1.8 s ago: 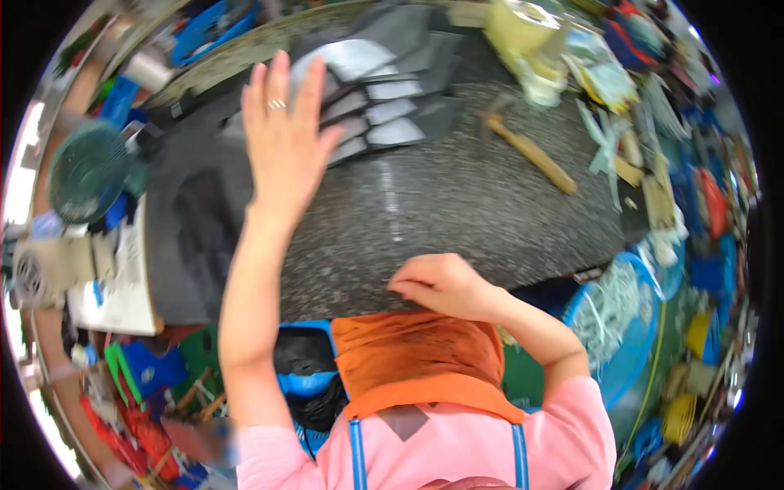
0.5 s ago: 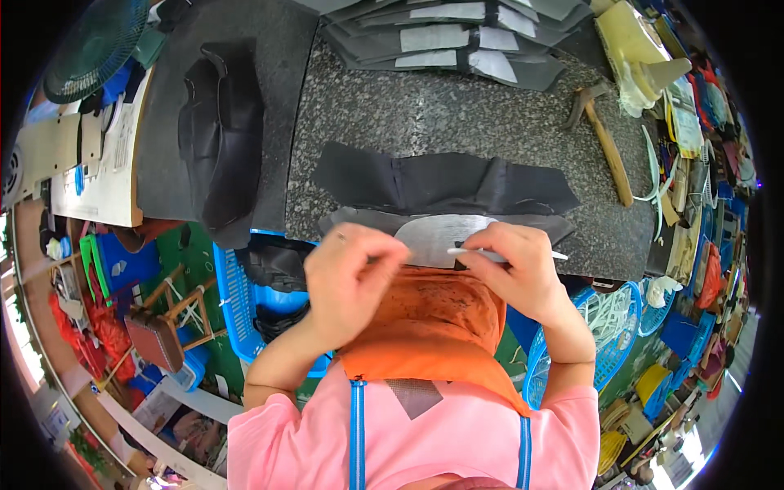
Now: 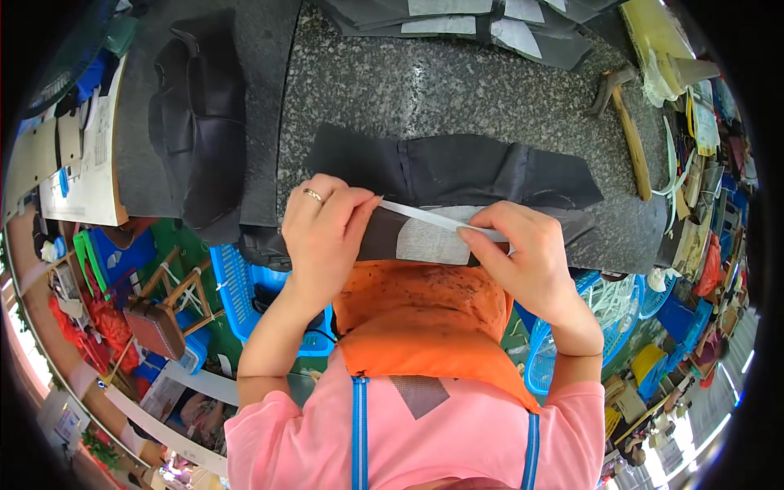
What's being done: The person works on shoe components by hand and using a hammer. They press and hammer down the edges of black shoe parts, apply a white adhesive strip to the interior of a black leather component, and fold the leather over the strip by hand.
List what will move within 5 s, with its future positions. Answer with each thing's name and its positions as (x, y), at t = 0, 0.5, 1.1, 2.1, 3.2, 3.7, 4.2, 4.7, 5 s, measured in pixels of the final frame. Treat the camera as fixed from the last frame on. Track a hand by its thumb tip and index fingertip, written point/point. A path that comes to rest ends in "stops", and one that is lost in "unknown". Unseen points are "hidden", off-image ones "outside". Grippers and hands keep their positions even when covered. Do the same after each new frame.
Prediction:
black leather shoe upper: (447, 202) (451, 197) (451, 192) (442, 238) (454, 229) (455, 227) (452, 228) (461, 225) (459, 227)
white adhesive strip: (435, 219) (439, 204) (459, 205) hidden (542, 193) hidden hidden hidden hidden
left hand: (371, 207)/(363, 195) (403, 250)/(413, 206) (451, 251)/(480, 215) (353, 241)/(341, 175) (475, 248)/(492, 226) (472, 261)/(485, 246) (467, 266)/(483, 249) (456, 253)/(457, 243) (451, 256)/(453, 247)
right hand: (464, 234)/(479, 231) (491, 207)/(507, 210) (541, 205)/(560, 208) (467, 286)/(462, 275) (536, 251)/(530, 214) (548, 228)/(554, 205) (518, 266)/(535, 221) (485, 257)/(486, 245) (485, 277)/(480, 263)

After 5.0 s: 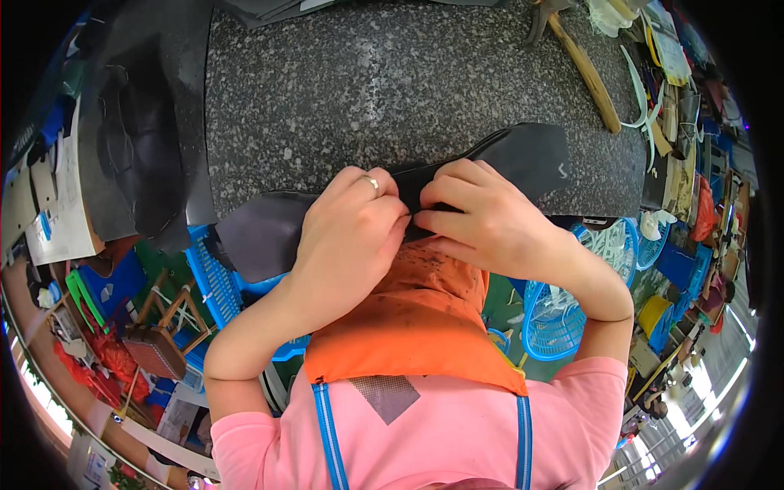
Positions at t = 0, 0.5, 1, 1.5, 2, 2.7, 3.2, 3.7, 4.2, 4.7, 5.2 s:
black leather shoe upper: (404, 194) (400, 196) (405, 166) (408, 168) (418, 157) (457, 50) (133, 120) (119, 142) stops
black leather shoe upper: hidden hidden hidden hidden hidden hidden outside outside (378, 147) (375, 161) (378, 158)
white adhesive strip: hidden hidden hidden hidden hidden hidden hidden (634, 106) (558, 138) (369, 179) (370, 166)
left hand: (397, 225)/(398, 215) (365, 255)/(379, 229) (367, 227)/(373, 183) (325, 224)/(347, 185) (405, 232)/(420, 182) (393, 236)/(290, 141) (119, 98)/(105, 91) unknown
right hand: (439, 242)/(431, 228) (432, 245)/(432, 239) (421, 219)/(424, 191) (424, 218)/(406, 190) (449, 213)/(439, 184) (468, 199)/(468, 180) (542, 140)/(539, 132) (643, 122)/(643, 113) (569, 155)/(571, 116) (407, 179)/(425, 171) (427, 155)/(449, 150)

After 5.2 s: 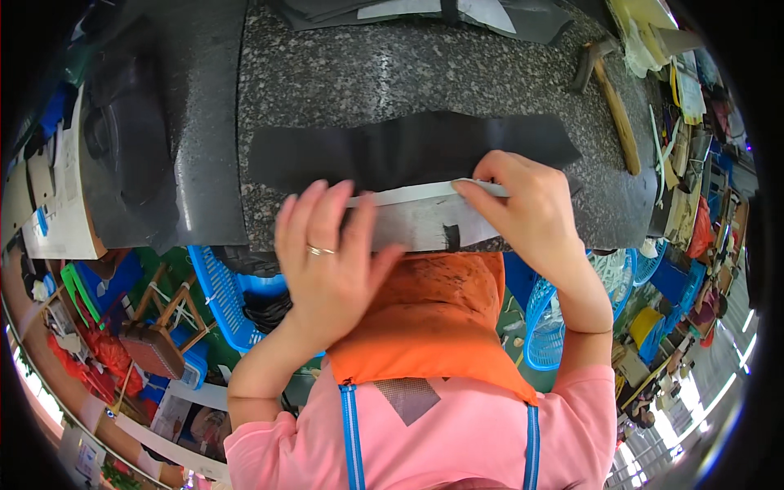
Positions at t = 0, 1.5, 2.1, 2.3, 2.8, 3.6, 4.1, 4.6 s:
black leather shoe upper: (414, 181) (412, 212) (404, 227) (422, 219) (427, 209) (417, 187) (438, 199) (424, 205)
white adhesive strip: (410, 192) (532, 199) (528, 196) (527, 195) hidden hidden hidden hidden
left hand: (388, 250)/(390, 202) (354, 249)/(361, 233) (288, 257)/(291, 208) (381, 274)/(380, 196) (454, 236)/(473, 208) (462, 229)/(472, 210) (425, 228)/(430, 213) (422, 248)/(427, 236)
right hand: (468, 187)/(488, 183) (418, 259)/(392, 236) (412, 276)/(401, 253) (424, 284)/(413, 257) (517, 231)/(518, 186) (542, 187)/(559, 159) (472, 246)/(477, 204) (459, 261)/(454, 241)

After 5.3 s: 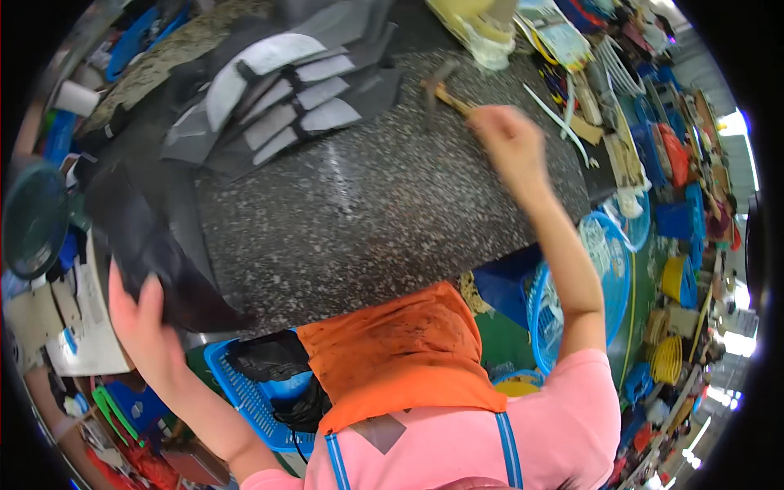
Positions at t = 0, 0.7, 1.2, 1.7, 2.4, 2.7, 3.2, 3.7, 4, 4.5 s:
black leather shoe upper: (157, 257) (139, 259) stops
black leather shoe upper: (251, 55) (333, 236) (323, 240) (321, 244) (335, 236) (339, 235) (289, 164) (227, 142) (217, 179) (217, 179)
white adhesive strip: hidden (491, 144) (316, 271) (313, 258) (344, 239) (356, 233) (287, 190) (230, 155) (220, 175) (220, 175)
black leather shoe upper: hidden hidden hidden hidden hidden hidden (353, 219) (353, 219) (353, 219) (342, 232)
white adhesive strip: hidden hidden hidden hidden hidden hidden hidden (566, 99) (546, 113) (337, 252)
left hand: (161, 275)/(138, 238) (364, 277)/(366, 245) (282, 286)/(275, 286) (323, 307)/(298, 269) (372, 289)/(367, 233) (378, 287)/(374, 232) (299, 244)/(280, 230) (237, 194)/(229, 195) (284, 225)/(257, 197) (299, 266)/(290, 267)
right hand: (473, 131)/(471, 122) (499, 157)/(498, 154) (357, 261)/(366, 250) (355, 237)/(366, 228) (420, 205)/(426, 201) (414, 201)/(444, 184) (414, 285)/(446, 277) (564, 125)/(560, 109) (536, 126)/(534, 125) (361, 250)/(373, 239)

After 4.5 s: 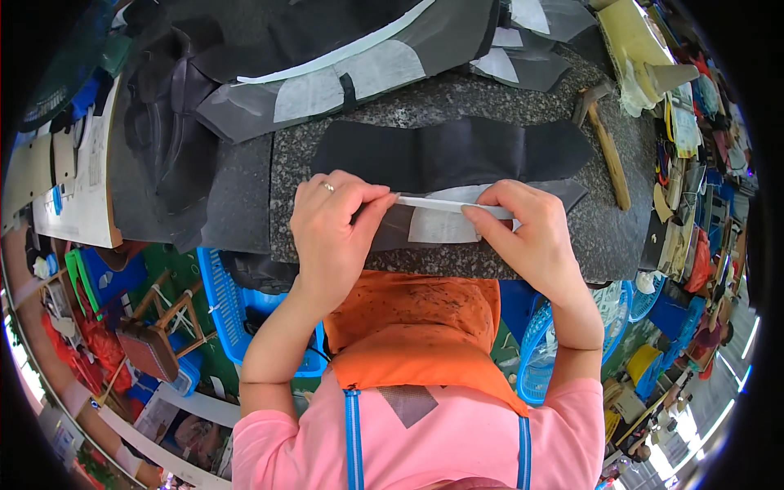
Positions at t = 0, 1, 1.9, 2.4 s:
black leather shoe upper: (447, 184) (446, 189) (430, 218) (425, 226)
white adhesive strip: (441, 205) (475, 190) (512, 187) (536, 186)
left hand: (386, 199)/(378, 195) (469, 249)/(492, 194) (388, 247)/(397, 224) (352, 252)/(361, 234)
right hand: (469, 216)/(483, 210) (542, 192)/(548, 192) (453, 256)/(432, 230) (458, 263)/(450, 247)

